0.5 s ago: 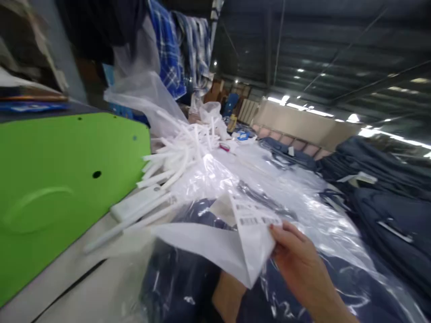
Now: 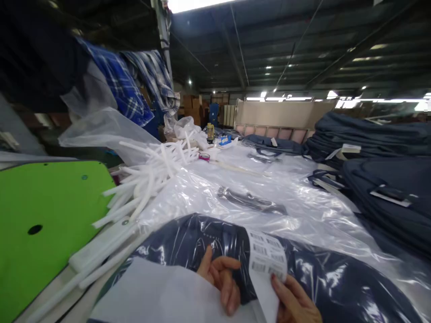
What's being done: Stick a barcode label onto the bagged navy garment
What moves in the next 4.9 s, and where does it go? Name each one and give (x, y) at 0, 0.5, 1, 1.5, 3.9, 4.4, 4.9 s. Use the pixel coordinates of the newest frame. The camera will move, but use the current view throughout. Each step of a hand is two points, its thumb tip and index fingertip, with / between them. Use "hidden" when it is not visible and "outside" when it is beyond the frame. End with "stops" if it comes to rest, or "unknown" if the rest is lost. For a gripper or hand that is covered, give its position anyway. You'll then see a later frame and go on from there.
white strip of barcode labels: (225, 280) (254, 287) (254, 287) (253, 284) outside (75, 289) (103, 256)
small white barcode label: hidden (255, 272) (256, 275) (258, 287) hidden hidden (230, 272)
left hand: (216, 250)/(240, 265) (243, 264)/(258, 276) (263, 291)/(248, 286) (265, 304)/(262, 307) unknown

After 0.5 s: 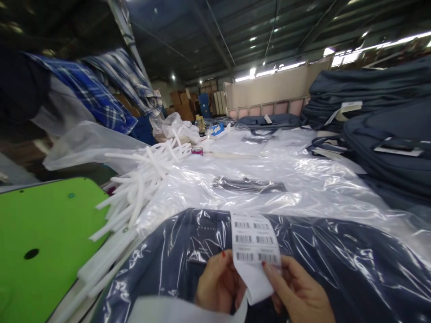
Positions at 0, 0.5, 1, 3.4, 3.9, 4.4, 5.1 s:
white strip of barcode labels: (254, 269) (254, 269) (254, 266) outside (85, 299) (106, 265) (106, 265)
small white barcode label: (245, 257) (247, 259) (251, 270) hidden hidden (218, 261) (247, 264)
left hand: (230, 252)/(251, 260) (253, 275)/(241, 271) (256, 287)/(257, 289) unknown
right hand: (263, 263)/(261, 263) (271, 268)/(281, 247) (261, 283)/(253, 263) outside (94, 243)/(125, 225) (208, 267)/(208, 267) unknown

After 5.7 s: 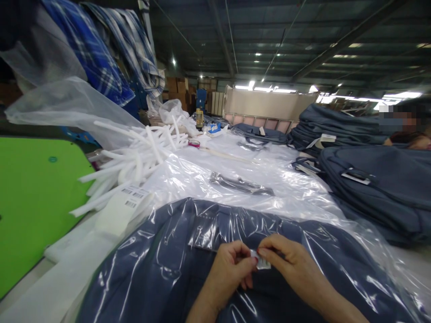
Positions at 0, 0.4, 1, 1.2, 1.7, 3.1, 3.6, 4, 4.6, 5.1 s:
navy garment in clear plastic bag: (242, 274) (242, 274) (242, 274) (242, 274) (242, 274) (242, 274) (242, 274) (242, 274) outside outside
small white barcode label: (261, 260) (263, 252) (261, 257) (260, 258) (258, 258) (256, 259) (251, 258) (258, 260) stops
left hand: (260, 257)/(255, 261) (257, 256)/(255, 250) (244, 244)/(245, 250) (243, 242)/(245, 248) (244, 243)/(245, 249) (247, 255)/(246, 246) (244, 249)/(243, 240) (242, 250)/(244, 241) outside outside
right hand: (262, 246)/(261, 257) (263, 241)/(264, 251) (262, 246)/(263, 257) (261, 246)/(263, 258) (261, 249)/(259, 258) (265, 273)/(255, 262) (248, 290)/(246, 261) outside/(252, 305) outside outside

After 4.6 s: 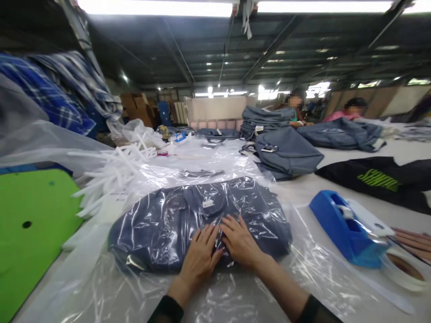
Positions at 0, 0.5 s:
left hand: (220, 249)/(220, 229) (227, 264)/(221, 232)
right hand: (226, 236)/(219, 225) (322, 259)/(327, 247)

